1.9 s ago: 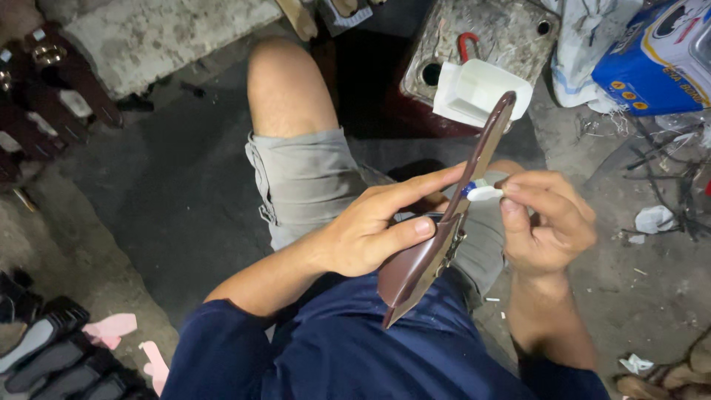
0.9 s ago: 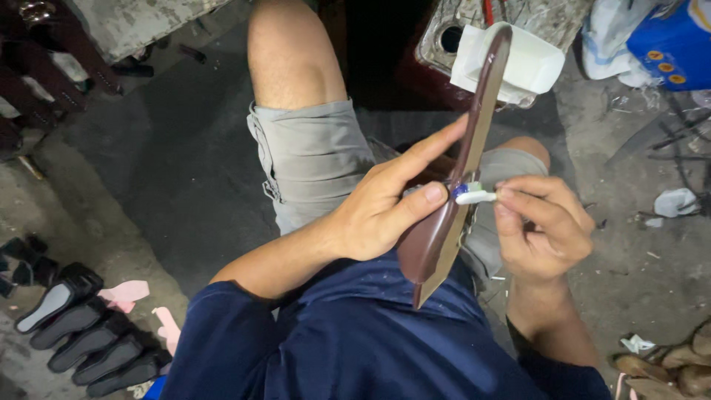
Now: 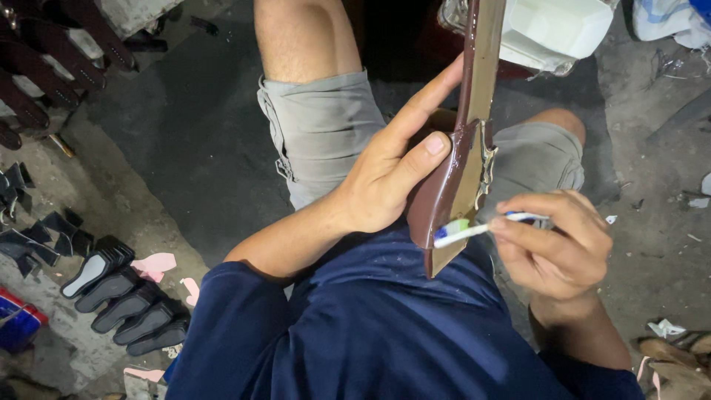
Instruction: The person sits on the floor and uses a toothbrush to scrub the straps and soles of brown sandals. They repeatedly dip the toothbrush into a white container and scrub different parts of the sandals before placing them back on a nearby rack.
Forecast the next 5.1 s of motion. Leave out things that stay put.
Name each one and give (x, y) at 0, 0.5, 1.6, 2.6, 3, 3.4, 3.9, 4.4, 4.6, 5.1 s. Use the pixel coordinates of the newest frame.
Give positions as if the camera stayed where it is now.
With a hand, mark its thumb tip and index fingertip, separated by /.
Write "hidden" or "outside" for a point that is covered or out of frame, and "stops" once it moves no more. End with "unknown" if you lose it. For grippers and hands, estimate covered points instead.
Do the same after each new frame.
white and blue toothbrush: (487, 228) (487, 233) (492, 169) (614, 5) (496, 63) (663, 36) (557, 68) (533, 61) (545, 63) (588, 136)
brown sandal with tan sole: (464, 150) (476, 152) (467, 112) (365, 112) (379, 109) (228, 36) outside outside outside outside
brown sandal with gold buckle: (98, 29) (98, 29) (98, 29) (98, 29) (98, 29) (98, 29) (98, 29) (98, 29) (98, 29) (273, 0)
left hand: (443, 146)/(458, 70) (447, 147)/(461, 70) (461, 171)/(382, 48) (384, 122)/(347, 37) (396, 121)/(351, 43) (293, 61)/(210, 40) outside outside outside (208, 135)/(185, 124)
right hand: (494, 222)/(499, 220) (497, 227)/(498, 222) (576, 109)/(534, 56) (635, 27)/outside (540, 77)/(516, 57) (685, 55)/(682, 37) (574, 82)/(573, 65) (543, 75)/(542, 61) (556, 77)/(553, 68) (581, 147)/(591, 128)

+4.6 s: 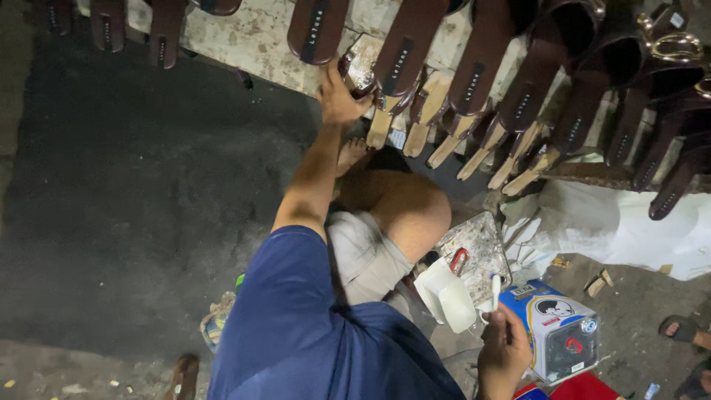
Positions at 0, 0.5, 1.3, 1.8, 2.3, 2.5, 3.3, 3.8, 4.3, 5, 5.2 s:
white and blue toothbrush: (495, 300) (489, 353) (559, 352) (511, 324) (528, 304) (517, 298) (536, 358) (546, 361) (561, 377) (571, 399) (581, 396)
brown sandal with tan sole: (359, 67) (411, 83) stops
brown sandal with gold buckle: (166, 33) (291, 104) (438, 187) (386, 214) (397, 244) (408, 233) (452, 266) (464, 284) (466, 302) (471, 319) (476, 325)
left hand: (369, 94)/(331, 52) (203, 132)/(185, 103) (463, 300)/(481, 273) (502, 255)/(504, 234) (501, 307)/(498, 254) (510, 319)/(520, 260) (519, 348)/(562, 357) (532, 368)/(583, 374) (541, 390)/(602, 381) outside/(623, 375) outside/(614, 367)
right hand: (499, 313)/(496, 305) (484, 358)/(491, 349) (540, 360)/(545, 338) (485, 336)/(481, 319) (529, 317)/(528, 307) (522, 306)/(519, 297) (536, 369)/(542, 359) (548, 372)/(555, 367) (563, 383)/(571, 381) (571, 399)/(584, 399) (581, 398)/(594, 399)

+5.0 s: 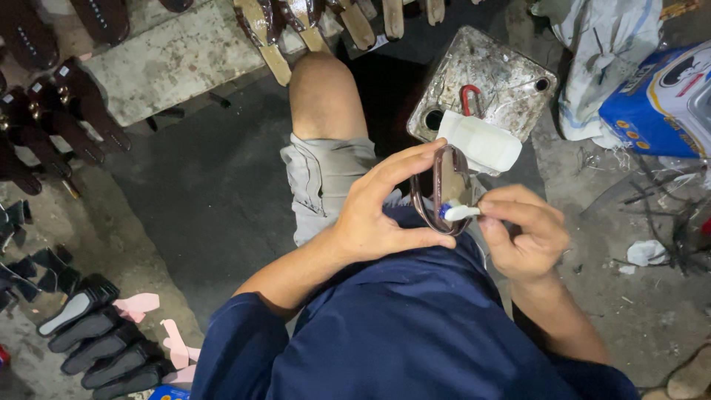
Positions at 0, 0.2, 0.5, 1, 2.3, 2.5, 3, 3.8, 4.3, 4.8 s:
white and blue toothbrush: (479, 210) (487, 201) (494, 196) (499, 205) (513, 139) (488, 136) (507, 173) (489, 196) (497, 193) (506, 201)
brown sandal with gold buckle: (444, 191) (449, 196) (456, 202) (462, 219) (395, 157) (400, 158) (423, 177) (440, 209) (442, 194) (447, 198)
left hand: (447, 245)/(430, 156) (447, 251)/(433, 154) (446, 258)/(440, 147) (443, 261)/(445, 145) (362, 112)/(406, 118) (365, 119)/(400, 115) (395, 152)/(404, 103) (424, 210)/(425, 140) (429, 233)/(428, 154) (431, 245)/(435, 167)
right hand: (483, 210)/(490, 202) (492, 202)/(500, 194) (500, 197)/(506, 188) (509, 199)/(513, 193) (512, 144)/(512, 135) (487, 140)/(487, 134) (513, 181)/(514, 170) (503, 195)/(503, 186) (507, 189)/(511, 182) (514, 193)/(519, 185)

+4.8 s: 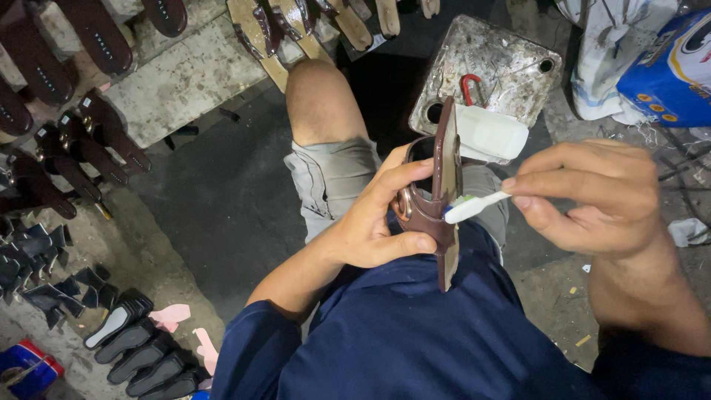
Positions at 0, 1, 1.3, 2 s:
white and blue toothbrush: (502, 196) (490, 179) (496, 183) (500, 121)
brown sandal with gold buckle: (441, 198) (439, 202) (439, 205) (411, 172)
left hand: (430, 246)/(424, 167) (422, 229)/(411, 141) (420, 214)/(405, 132) (381, 141)/(383, 116)
right hand: (511, 187)/(514, 178) (498, 178)/(505, 171) (504, 181)/(511, 174) (497, 122)/(499, 118)

